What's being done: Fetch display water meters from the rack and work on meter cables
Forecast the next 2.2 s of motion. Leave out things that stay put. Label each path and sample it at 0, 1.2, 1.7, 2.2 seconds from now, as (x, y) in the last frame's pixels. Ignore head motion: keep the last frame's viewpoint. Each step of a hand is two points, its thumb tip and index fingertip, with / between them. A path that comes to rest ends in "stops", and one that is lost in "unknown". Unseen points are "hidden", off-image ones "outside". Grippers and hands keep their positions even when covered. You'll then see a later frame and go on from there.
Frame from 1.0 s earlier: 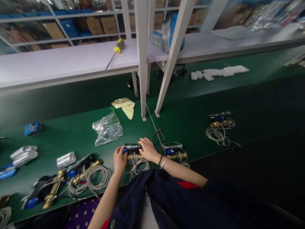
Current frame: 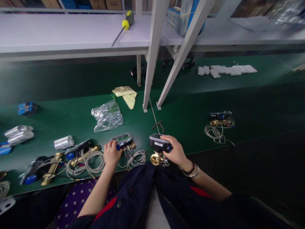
right hand: (166, 149)/(161, 139) (194, 221)/(197, 212) outside outside

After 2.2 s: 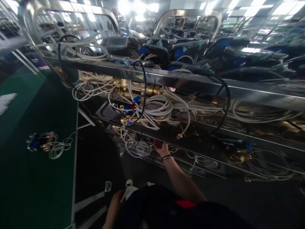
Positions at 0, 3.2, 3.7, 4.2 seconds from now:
display water meter with cable: hidden (97, 214) (85, 216) outside
left hand: (124, 198)/(124, 192) (89, 227)/(96, 219) (80, 226)/(84, 223) outside
right hand: (160, 136)/(157, 138) (165, 142)/(165, 146) unknown

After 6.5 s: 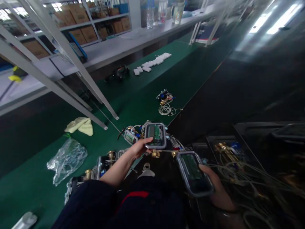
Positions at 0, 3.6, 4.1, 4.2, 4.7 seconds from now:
display water meter with cable: (194, 173) hidden hidden hidden (132, 121)
display water meter with cable: (155, 136) hidden hidden hidden (96, 178)

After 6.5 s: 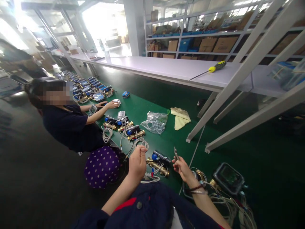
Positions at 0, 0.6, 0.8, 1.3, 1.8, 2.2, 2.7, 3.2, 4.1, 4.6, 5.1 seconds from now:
display water meter with cable: (190, 184) (190, 184) (190, 184) (190, 184) (190, 184) (190, 184) (191, 178) (179, 166) (158, 140) stops
display water meter with cable: (160, 161) (160, 161) (160, 161) (160, 161) (160, 161) (160, 159) (144, 138) (144, 133) stops
small cable cutters: (176, 156) (173, 158) (177, 159) (170, 174) (171, 174) (212, 193) (201, 189) (205, 199) (212, 199) (188, 187) (184, 188)
left hand: (143, 148)/(146, 152) (162, 165)/(164, 170) (161, 162)/(162, 168) (159, 163)/(161, 168) (157, 162)/(158, 170) (163, 167)/(171, 163) (160, 146)/(164, 141) (181, 184)/(187, 186) (177, 154)/(180, 156) (173, 166)/(173, 173) (173, 174)/(170, 183)
right hand: (173, 163)/(173, 159) (163, 161)/(165, 158) (166, 167)/(167, 158) (164, 180)/(161, 165) (167, 178)/(166, 169) (204, 189)/(206, 184) (192, 190)/(196, 187) (192, 198)/(196, 196) (198, 196)/(203, 189) (179, 191)/(178, 174) (175, 193)/(173, 174)

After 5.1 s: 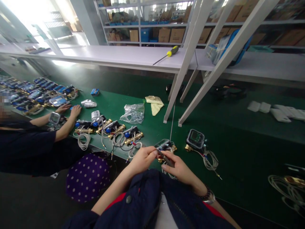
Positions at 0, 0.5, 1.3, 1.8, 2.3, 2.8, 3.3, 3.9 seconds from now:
display water meter with cable: (195, 139) (195, 139) hidden hidden (184, 134) (182, 140) stops
small cable cutters: (166, 158) (164, 161) hidden hidden (193, 145) (186, 148) (168, 147) (168, 156)
left hand: (156, 152)/(156, 160) (154, 158)/(155, 165) (122, 171)/(128, 169) (121, 171)/(125, 170) (125, 167)/(128, 168) (139, 163)/(141, 164) (159, 158)/(161, 162) (164, 149)/(164, 151)

